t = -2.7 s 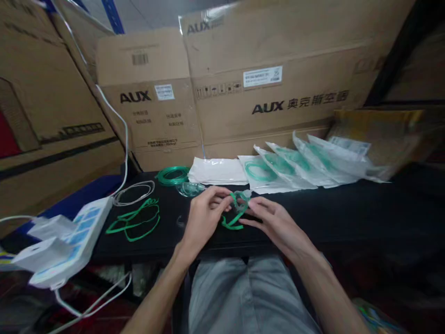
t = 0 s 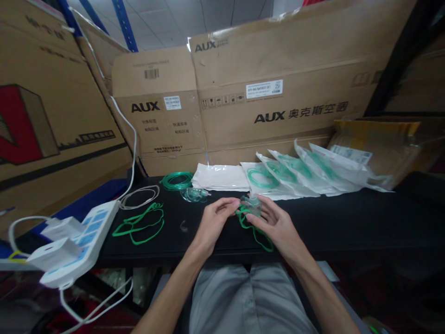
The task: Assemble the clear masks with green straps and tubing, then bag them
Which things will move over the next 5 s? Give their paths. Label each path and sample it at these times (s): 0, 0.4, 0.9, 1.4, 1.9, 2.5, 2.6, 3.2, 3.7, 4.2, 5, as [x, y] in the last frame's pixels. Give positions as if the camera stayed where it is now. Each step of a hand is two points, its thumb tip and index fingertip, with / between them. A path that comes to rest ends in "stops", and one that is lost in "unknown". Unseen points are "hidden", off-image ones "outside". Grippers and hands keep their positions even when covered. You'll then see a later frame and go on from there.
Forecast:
clear mask with green strap: [250, 205] [253, 203] [254, 206] [275, 199] [270, 199] [268, 201] [268, 201] [267, 202] [269, 203] [296, 197] [264, 210]
coil of green tubing: [178, 180] [178, 180] [178, 180] [178, 180] [178, 180] [183, 175] [182, 173] [167, 161] [161, 132] [240, 155] [246, 222]
left hand: [240, 202]/[241, 202] [246, 206]/[248, 201] [248, 211]/[253, 209] [210, 180]/[215, 178] [182, 186]/[180, 181] [178, 175]/[176, 175] [176, 173]/[174, 173] [157, 153]/[160, 156] [132, 113]/[148, 123] [206, 132]/[216, 148] [221, 219]/[228, 220]
right hand: [247, 216]/[249, 198] [248, 213]/[253, 195] [245, 213]/[248, 199] [266, 197]/[267, 195] [263, 199]/[259, 195] [260, 201]/[257, 194] [259, 201]/[257, 194] [257, 204]/[255, 196] [259, 203]/[259, 200] [281, 196]/[282, 192] [264, 219]/[260, 204]

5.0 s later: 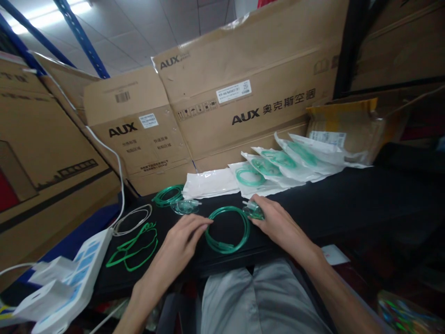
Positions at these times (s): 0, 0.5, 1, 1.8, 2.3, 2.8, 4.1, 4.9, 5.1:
clear mask with green strap: [253, 210] [255, 210] [245, 225] [258, 214] [259, 218] [261, 218] [236, 222] [242, 221] [240, 226]
coil of green tubing: [227, 229] [224, 233] [213, 234] [219, 234] [216, 238] [226, 224] [212, 226] stops
left hand: [208, 229]/[217, 228] [224, 241]/[222, 245] [232, 237]/[234, 237] [247, 237]/[247, 231] [244, 233]/[239, 225] [225, 248]/[233, 236] [227, 242]/[225, 237] [221, 244]/[226, 234] [216, 251]/[224, 235]
right hand: [254, 218]/[248, 205] [258, 219]/[254, 205] [240, 235]/[242, 229] [248, 223]/[252, 219] [244, 229]/[251, 224] [245, 236]/[251, 217] [231, 214]/[233, 219] [236, 210]/[236, 219] [232, 216]/[234, 225]

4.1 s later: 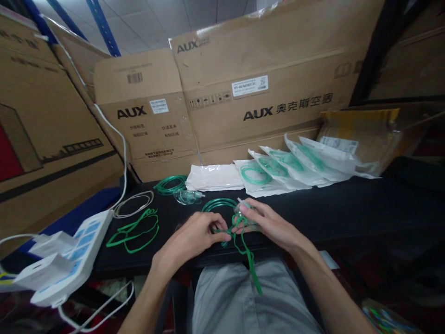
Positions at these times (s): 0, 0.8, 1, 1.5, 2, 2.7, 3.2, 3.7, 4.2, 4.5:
left hand: [231, 235]/[228, 230] [223, 236]/[229, 228] [218, 243]/[227, 228] [215, 242]/[220, 239] [217, 233]/[223, 232] [222, 221]/[226, 220] [223, 221]/[227, 219] [225, 221]/[230, 219] [223, 223]/[224, 234] [225, 223]/[226, 233]
right hand: [239, 208]/[238, 214] [244, 204]/[242, 214] [240, 210]/[239, 219] [238, 211]/[238, 219] [238, 214]/[237, 223] [232, 231]/[233, 224] [232, 231]/[235, 224] [231, 232]/[234, 225] [230, 222]/[233, 222] [232, 221]/[234, 224]

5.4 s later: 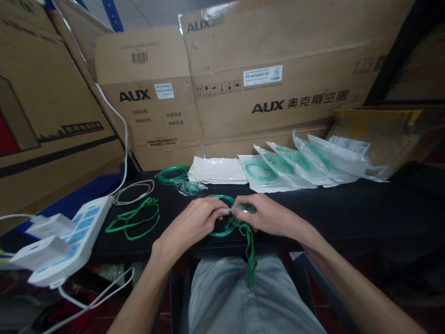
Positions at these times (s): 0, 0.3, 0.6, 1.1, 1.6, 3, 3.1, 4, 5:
left hand: [225, 209]/[230, 216] [225, 208]/[231, 210] [228, 208]/[233, 209] [226, 205]/[229, 206] [219, 206]/[225, 210] [218, 205]/[227, 202] [222, 205]/[230, 201] [219, 202]/[230, 200] [218, 202]/[220, 194]
right hand: [233, 212]/[234, 218] [233, 209]/[233, 216] [234, 206]/[239, 220] [232, 206]/[243, 215] [230, 213]/[227, 209] [227, 202]/[227, 214] [230, 201]/[233, 214] [231, 204]/[232, 210] [247, 218]/[236, 204]

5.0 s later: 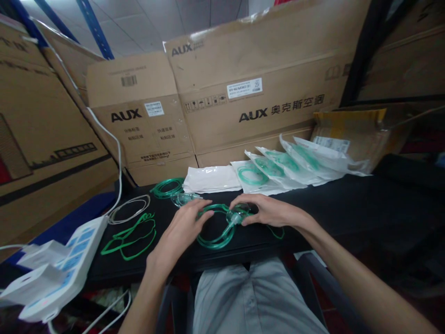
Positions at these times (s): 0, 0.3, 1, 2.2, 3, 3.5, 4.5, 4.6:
clear mask with green strap: [238, 215] [236, 213] [227, 202] [243, 191] [269, 170] [286, 190] [271, 194] [271, 193]
coil of green tubing: [216, 226] [220, 234] [222, 232] [244, 217] [266, 196] [282, 217] [277, 228] [274, 228]
white plastic pouch: [212, 179] [212, 179] [212, 179] [212, 179] [218, 178] [228, 185] stops
left hand: [212, 211]/[214, 203] [212, 218]/[215, 207] [206, 211]/[212, 199] [227, 185]/[228, 185] [203, 175]/[205, 174] [209, 198]/[221, 195] [229, 200]/[233, 194] [230, 201]/[234, 194]
right hand: [241, 225]/[230, 211] [245, 213]/[229, 212] [220, 210]/[222, 183] [243, 182]/[240, 186] [267, 171]/[265, 170] [280, 191]/[278, 184] [268, 200]/[265, 185] [267, 199]/[264, 186]

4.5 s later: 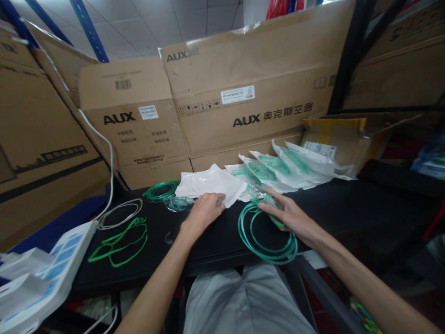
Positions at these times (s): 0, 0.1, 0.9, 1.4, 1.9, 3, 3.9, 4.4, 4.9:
clear mask with green strap: [263, 198] [262, 197] [261, 197] [249, 207] [244, 208] [240, 205] [232, 202] [230, 204] [226, 203]
coil of green tubing: [268, 232] [265, 232] [254, 231] [252, 237] [250, 235] [258, 236] [254, 236] [256, 236] [246, 230]
white plastic pouch: [220, 186] [221, 186] [220, 197] [218, 195] [216, 192] [218, 194] [223, 196] [224, 197] [226, 194]
left hand: [222, 204]/[227, 198] [224, 205]/[228, 197] [236, 208]/[239, 201] [234, 203]/[237, 194] [241, 208]/[247, 198] [245, 213]/[249, 204] [249, 216]/[255, 207] [245, 212]/[251, 204] [247, 212]/[252, 205]
right hand: [259, 204]/[257, 189] [258, 203]/[256, 190] [255, 200]/[260, 187] [246, 214]/[251, 202] [243, 212]/[242, 198] [262, 211]/[264, 203] [250, 218]/[247, 206] [272, 215]/[260, 218] [251, 223]/[241, 217]

